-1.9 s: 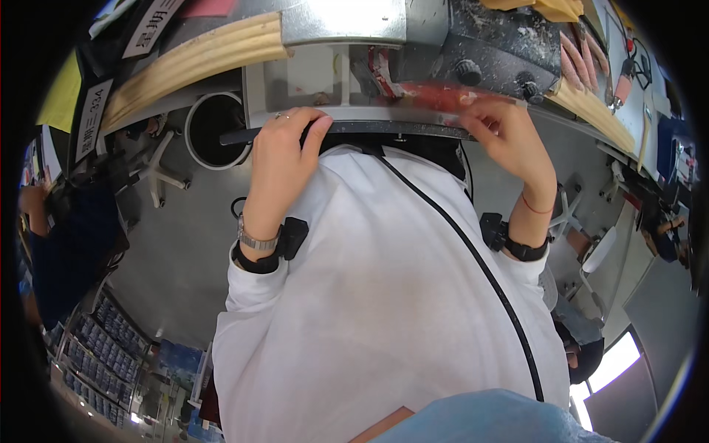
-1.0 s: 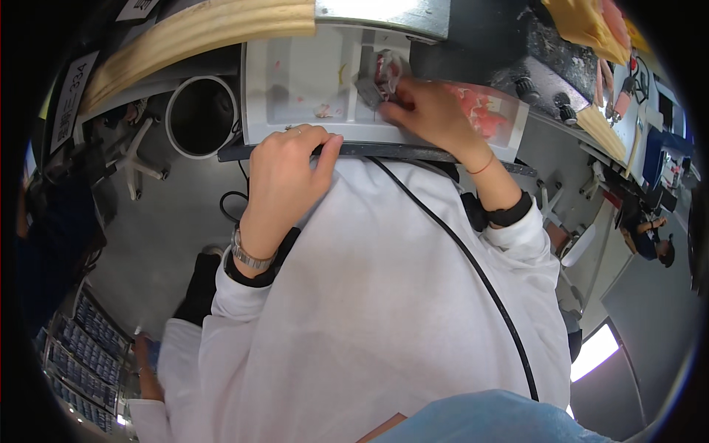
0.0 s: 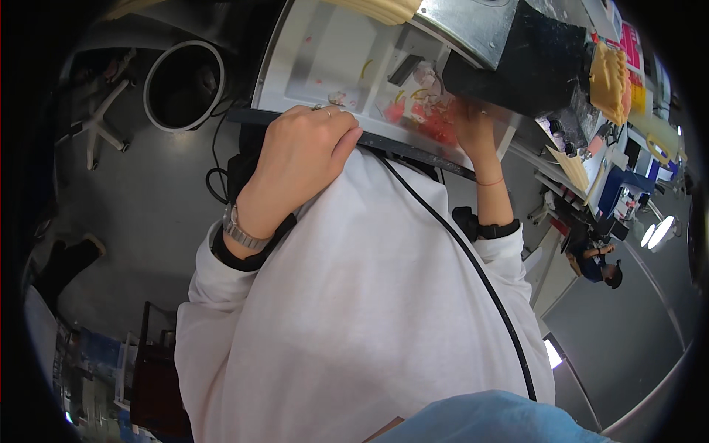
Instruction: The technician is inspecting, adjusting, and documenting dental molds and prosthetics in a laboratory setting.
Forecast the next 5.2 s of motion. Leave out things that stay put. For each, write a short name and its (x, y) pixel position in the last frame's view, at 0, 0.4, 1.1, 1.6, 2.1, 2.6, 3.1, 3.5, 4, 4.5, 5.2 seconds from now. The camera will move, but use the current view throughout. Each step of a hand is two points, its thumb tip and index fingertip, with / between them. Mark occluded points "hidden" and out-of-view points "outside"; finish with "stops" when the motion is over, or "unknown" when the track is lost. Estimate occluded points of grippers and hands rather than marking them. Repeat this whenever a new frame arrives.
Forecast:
white drawer with dark front: (379, 84) (379, 84) (379, 84) (379, 84) (411, 90) (423, 75) hidden hidden hidden hidden hidden
left hand: (353, 132)/(347, 127) (355, 143)/(351, 126) (339, 139)/(343, 120) (344, 203)/(342, 196) (396, 256)/(400, 248) (356, 246)/(358, 240) (304, 260)/(307, 256) (317, 262)/(321, 255) (314, 260)/(321, 255) (316, 262)/(323, 256) (320, 272)/(328, 267)
right hand: (449, 107)/(455, 95) (420, 95)/(421, 81) (468, 105)/(463, 88) (466, 152)/(464, 144) (461, 159)/(470, 151) (458, 146)/(463, 145) (311, 98)/(312, 95) (312, 98)/(309, 92) (310, 97)/(310, 96) (311, 98)/(309, 95) (318, 95)/(315, 92)

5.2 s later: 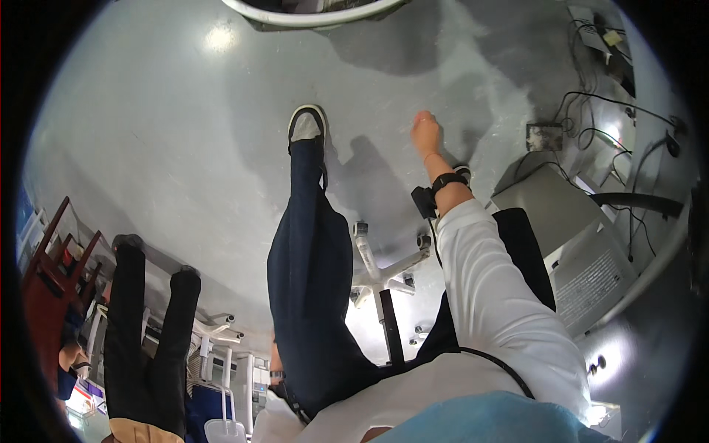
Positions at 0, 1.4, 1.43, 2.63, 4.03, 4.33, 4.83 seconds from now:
orange and black handled wire cutters: hidden hidden hidden hidden (660, 337) (653, 351) outside
left hand: (280, 332)/(291, 328) (528, 136)/(470, 103) (609, 247)/(572, 200) unknown
right hand: (417, 122)/(417, 117) outside outside (608, 416)/(610, 411) (659, 352)/(659, 349) (654, 376)/(655, 367) outside

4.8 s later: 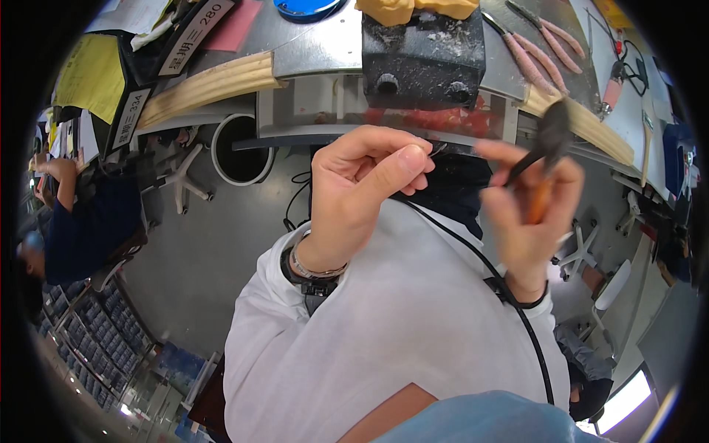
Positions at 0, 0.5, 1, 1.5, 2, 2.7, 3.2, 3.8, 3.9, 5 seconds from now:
small bent wire clasp: (436, 151) (437, 175) (434, 179) (427, 182) (364, 169) (339, 151) (407, 161) hidden hidden (472, 182)
orange and black handled wire cutters: (545, 155) (458, 202) (456, 203) (449, 205) (394, 177) (367, 171) (602, 64) (553, 18) stops
pink-wrapped rotary handpiece: (613, 89) (613, 89) (613, 89) (613, 89) (613, 89) (613, 89) (612, 88) (612, 87) (614, 89) (552, 236)
left hand: (408, 159)/(417, 150) (399, 192)/(415, 174) (410, 187)/(414, 176) (403, 194)/(409, 185) (355, 169)/(356, 163) (332, 151)/(331, 151) (384, 166)/(379, 169) (383, 180)/(385, 182) (390, 180)/(393, 183) (461, 177)/(466, 174)
right hand: (493, 186)/(538, 151) (445, 206)/(449, 166) (445, 205)/(455, 164) (438, 208)/(445, 173) (381, 195)/(407, 179) (358, 197)/(380, 198) (578, 67)/(587, 74) (600, 86)/(608, 106) (600, 90)/(608, 110) (480, 186)/(524, 172)

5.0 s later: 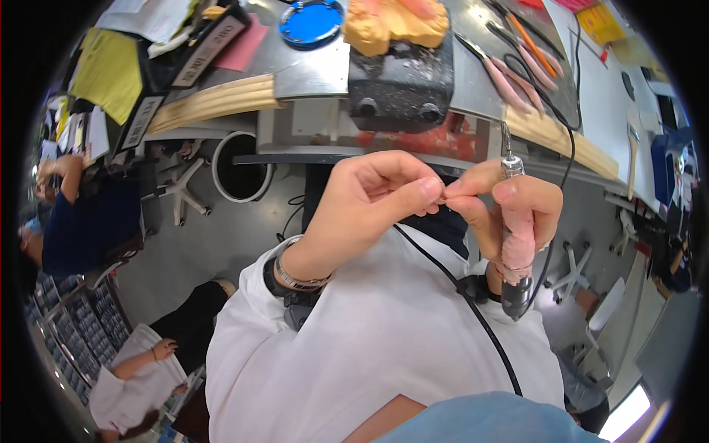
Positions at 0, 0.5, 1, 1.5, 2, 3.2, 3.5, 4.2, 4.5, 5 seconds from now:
small bent wire clasp: (443, 195) (454, 191) (450, 188) (450, 189) (448, 194) (452, 199) (454, 198) (447, 201) (444, 206) (436, 223)
pink-wrapped rotary handpiece: (516, 238) (543, 219) (529, 219) (533, 224) (533, 228) (535, 241) (535, 239) (535, 245) (538, 256) (565, 258)
left hand: (434, 190)/(440, 189) (429, 176)/(431, 186) (426, 180)/(426, 186) (427, 184)/(428, 187) (427, 191)/(427, 193) (434, 200)/(434, 197) (442, 203)/(439, 200) (437, 202)/(430, 200) (431, 207)/(428, 204) (408, 212)/(408, 217)
right hand: (451, 198)/(488, 182) (522, 203)/(513, 158) (508, 196)/(516, 184) (506, 208)/(517, 192) (506, 213)/(516, 200) (502, 223)/(519, 211) (504, 220)/(521, 207) (500, 223)/(521, 209) (474, 236)/(510, 217) (528, 216)/(538, 214)

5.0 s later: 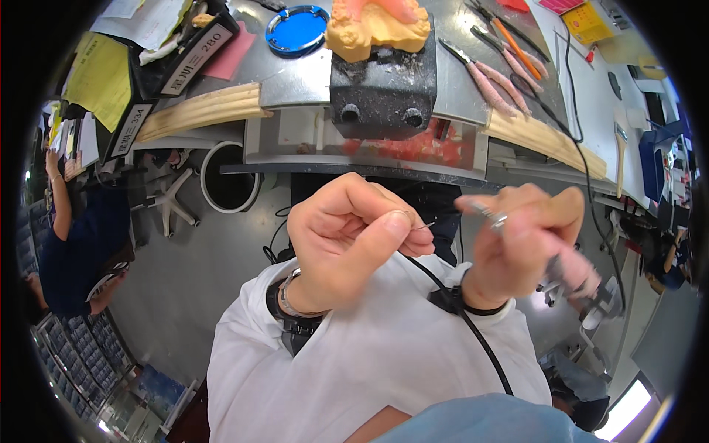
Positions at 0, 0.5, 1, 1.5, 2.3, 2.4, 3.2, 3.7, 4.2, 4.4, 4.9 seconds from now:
small bent wire clasp: (422, 226) (409, 201) (439, 185) (488, 127) hidden hidden hidden hidden hidden hidden hidden
pink-wrapped rotary handpiece: (556, 257) (592, 116) (592, 126) stops
yellow dental model with pink wax: (378, 24) (378, 24) (378, 24) (378, 24) (475, 229) (490, 229) (508, 225) (515, 243) (513, 238) (505, 238) (497, 256)
grey air nozzle with hose: hidden hidden hidden hidden hidden hidden hidden hidden (482, 308) (552, 288) (587, 291)
left hand: (393, 216)/(394, 221) (377, 185)/(383, 203) (416, 186)/(431, 187) (326, 64)/outside (448, 287)/(494, 175) (470, 282)/(503, 193) (502, 249)/(511, 211) (509, 263)/(521, 227) (505, 258)/(521, 223) (496, 257)/(514, 224) (483, 271)/(508, 245)
right hand: (516, 216)/(527, 214) (584, 127)/(589, 149) (454, 215)/(445, 197) (482, 132)/(497, 119) (533, 108)/(538, 96) (580, 140)/(586, 132) (516, 182)/(512, 187) (467, 312)/(465, 318) (505, 286)/(493, 288) (571, 289)/(571, 271) (597, 310)/(601, 278)

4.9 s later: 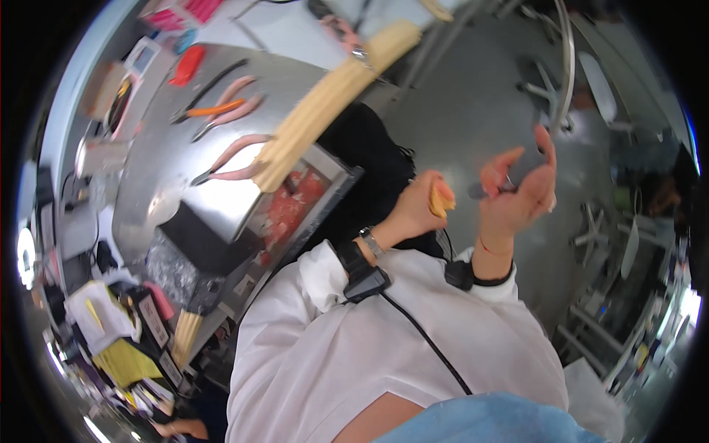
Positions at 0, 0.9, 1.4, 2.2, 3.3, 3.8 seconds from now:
yellow dental model with pink wax: (441, 197) (165, 272) (165, 272) (165, 272) (165, 272) (176, 261)
grey air nozzle with hose: (504, 183) (457, 179) (429, 196) (393, 251) (315, 267) (315, 267)
left hand: (444, 221)/(440, 178) (204, 252)/(144, 295) (421, 157)/(442, 199) (391, 248)/(380, 257) (194, 312)/(140, 291) (206, 292)/(165, 276)
right hand: (550, 174)/(526, 127) (504, 127)/(464, 95) (464, 178)/(465, 166) (340, 209)/(327, 201) (255, 132)/(248, 119) (212, 144)/(196, 153)

